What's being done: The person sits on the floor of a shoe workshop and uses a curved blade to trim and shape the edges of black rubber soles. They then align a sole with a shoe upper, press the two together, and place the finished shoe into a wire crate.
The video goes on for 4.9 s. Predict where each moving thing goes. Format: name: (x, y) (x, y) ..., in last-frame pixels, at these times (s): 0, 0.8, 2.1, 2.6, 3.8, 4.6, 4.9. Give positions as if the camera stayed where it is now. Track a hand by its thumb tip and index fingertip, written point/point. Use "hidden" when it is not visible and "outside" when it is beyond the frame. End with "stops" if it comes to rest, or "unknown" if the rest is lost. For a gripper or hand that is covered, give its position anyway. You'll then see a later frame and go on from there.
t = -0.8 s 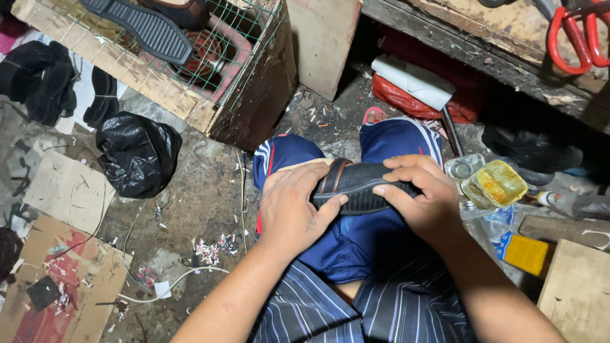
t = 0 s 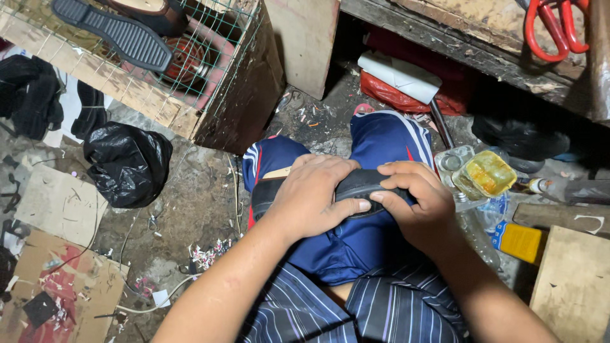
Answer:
black shoe with ribbed rubber sole: (335, 192) (308, 197) (309, 203) (320, 204) (323, 205) (307, 198) (312, 202)
left hand: (366, 209)/(356, 167) (267, 209)/(254, 189) (320, 204)/(317, 198) (327, 211)/(330, 189) (338, 206)/(327, 197) (303, 205)/(296, 192) (303, 206)/(294, 198)
right hand: (375, 196)/(387, 184) (355, 218)/(350, 176) (333, 205)/(340, 187) (354, 211)/(360, 191) (359, 205)/(364, 178) (325, 205)/(327, 187) (324, 205)/(335, 182)

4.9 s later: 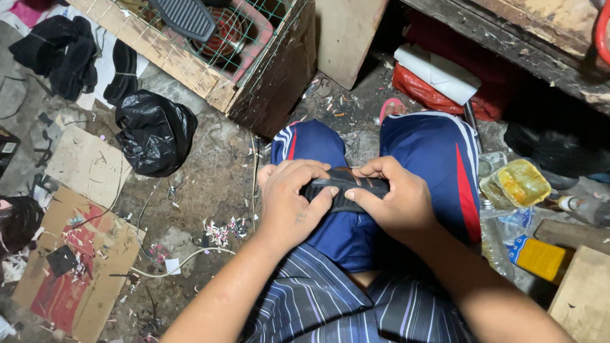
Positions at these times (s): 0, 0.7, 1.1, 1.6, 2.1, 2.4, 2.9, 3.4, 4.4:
black shoe with ribbed rubber sole: (341, 189) (328, 193) (325, 198) (338, 193) (384, 176) (382, 182) (351, 188) (331, 195) (334, 200)
left hand: (333, 192)/(325, 182) (318, 196)/(312, 180) (316, 203)/(306, 189) (322, 211)/(308, 165) (393, 209)/(378, 145) (387, 208)/(376, 149) (341, 202)/(340, 160) (331, 198)/(327, 173) (324, 204)/(321, 188)
right hand: (352, 193)/(366, 172) (338, 200)/(343, 179) (333, 204)/(338, 176) (363, 202)/(351, 169) (400, 190)/(404, 162) (394, 190)/(409, 177) (361, 201)/(370, 176) (342, 203)/(350, 183) (343, 210)/(352, 191)

